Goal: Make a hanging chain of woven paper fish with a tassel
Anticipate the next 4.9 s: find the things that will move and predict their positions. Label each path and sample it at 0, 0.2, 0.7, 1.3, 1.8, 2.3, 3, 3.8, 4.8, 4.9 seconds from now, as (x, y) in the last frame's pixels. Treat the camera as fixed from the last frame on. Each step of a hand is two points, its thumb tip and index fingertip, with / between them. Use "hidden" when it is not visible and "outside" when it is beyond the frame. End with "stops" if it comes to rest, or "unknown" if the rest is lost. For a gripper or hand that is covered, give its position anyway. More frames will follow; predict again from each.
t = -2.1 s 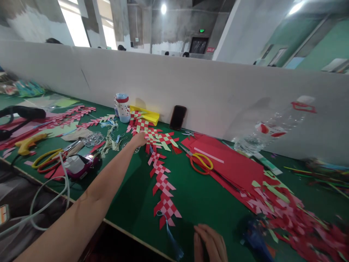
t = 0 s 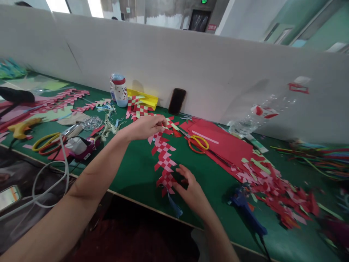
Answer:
red and pink woven fish chain with blue tassel: (165, 160) (165, 160) (182, 145) (173, 178) (172, 177) (171, 176) (175, 175) (173, 146) (164, 145) (164, 145)
left hand: (164, 128)/(165, 128) (166, 129)/(169, 130) (166, 116)/(169, 116) (135, 158)/(140, 158) (141, 155)/(145, 148) (145, 153)/(147, 148) (153, 148)/(157, 140) (175, 156)/(176, 149) (170, 152)/(171, 144) (169, 153)/(171, 145)
right hand: (175, 182)/(179, 165) (171, 183)/(176, 161) (193, 171)/(202, 151) (217, 201)/(214, 191) (189, 197)/(184, 187) (186, 194)/(180, 188) (201, 183)/(202, 171) (170, 132)/(170, 133) (168, 158)/(171, 159) (169, 158)/(171, 159)

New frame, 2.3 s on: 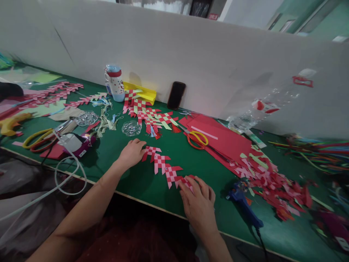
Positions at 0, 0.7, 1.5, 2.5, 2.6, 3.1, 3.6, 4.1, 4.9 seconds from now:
red and pink woven fish chain with blue tassel: (170, 172) (174, 171) (173, 142) (163, 141) (163, 141) (164, 141) (164, 141) (163, 138) (163, 137)
left hand: (143, 149)/(146, 144) (152, 144)/(156, 136) (174, 152)/(176, 145) (169, 148)/(170, 140) (168, 149)/(170, 141) (170, 150)/(170, 142) (169, 149)/(169, 141) (167, 145)/(167, 136) (168, 144)/(166, 137)
right hand: (185, 190)/(179, 184) (201, 179)/(202, 167) (169, 128)/(169, 129) (167, 155)/(170, 155) (168, 154)/(170, 155) (174, 151)/(173, 154) (208, 143)/(205, 146) (202, 143)/(201, 140) (181, 153)/(180, 157)

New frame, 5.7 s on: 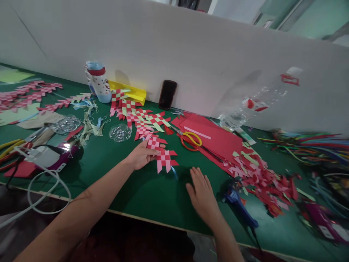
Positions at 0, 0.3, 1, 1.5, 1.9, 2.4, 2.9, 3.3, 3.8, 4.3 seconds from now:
red and pink woven fish chain with blue tassel: (154, 143) (153, 144) (151, 142) (138, 144) (116, 160) (105, 166) (99, 167) (100, 168) (98, 171) (97, 173)
left hand: (160, 152)/(159, 141) (159, 152)/(157, 140) (157, 150)/(156, 140) (143, 154)/(145, 142) (123, 173)/(126, 152) (111, 180)/(115, 155) (105, 179)/(109, 158) (106, 181)/(109, 155) (104, 183)/(107, 157) (102, 185)/(107, 158)
right hand: (189, 183)/(190, 170) (184, 215)/(192, 191) (184, 175)/(185, 162) (192, 169)/(193, 158) (161, 157)/(162, 146) (146, 167)/(145, 154) (169, 188)/(166, 173) (134, 198)/(140, 174) (152, 179)/(144, 173) (128, 208)/(125, 191)

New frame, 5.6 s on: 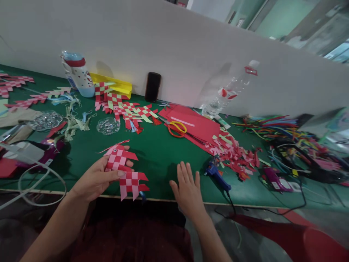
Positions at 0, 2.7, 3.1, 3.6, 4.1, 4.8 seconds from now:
red and pink woven fish chain with blue tassel: (119, 161) (142, 152) (150, 141) (151, 152) (154, 153) (158, 157)
blue hot glue gun: (216, 175) hidden (236, 169) stops
left hand: (125, 170)/(127, 151) (147, 164)/(147, 143) (158, 151)/(158, 127) (128, 147)/(128, 148) (138, 133)/(132, 130) (149, 131)/(145, 133)

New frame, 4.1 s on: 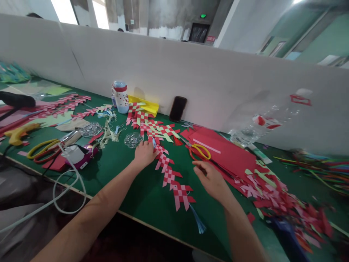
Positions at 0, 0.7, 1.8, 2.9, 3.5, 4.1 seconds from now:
red and pink woven fish chain with blue tassel: (170, 175) (174, 182) (179, 196) (180, 196) (179, 195) (178, 195)
left hand: (157, 151)/(153, 147) (169, 152)/(165, 153) (176, 160)/(174, 162) stops
right hand: (195, 167)/(193, 164) (192, 159)/(189, 156) (187, 159)/(185, 163) (196, 157)/(192, 161) (178, 163)/(177, 165) (179, 163)/(178, 164)

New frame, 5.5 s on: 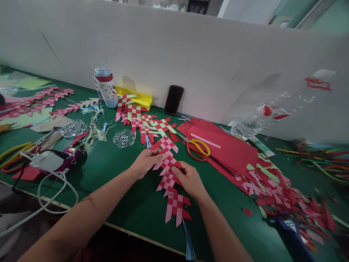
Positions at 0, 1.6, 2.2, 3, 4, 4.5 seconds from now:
red and pink woven fish chain with blue tassel: (170, 177) (155, 157) (154, 160) (147, 152) (149, 161) (149, 161)
left hand: (168, 156)/(165, 157) (152, 146)/(148, 134) (153, 160)/(155, 146) (153, 153)/(153, 158) (128, 173)/(134, 163) (144, 139)/(145, 135)
right hand: (173, 166)/(173, 170) (203, 159)/(198, 157) (176, 195)/(174, 199) (177, 175)/(174, 174) (169, 197)/(168, 203) (204, 209)/(203, 205)

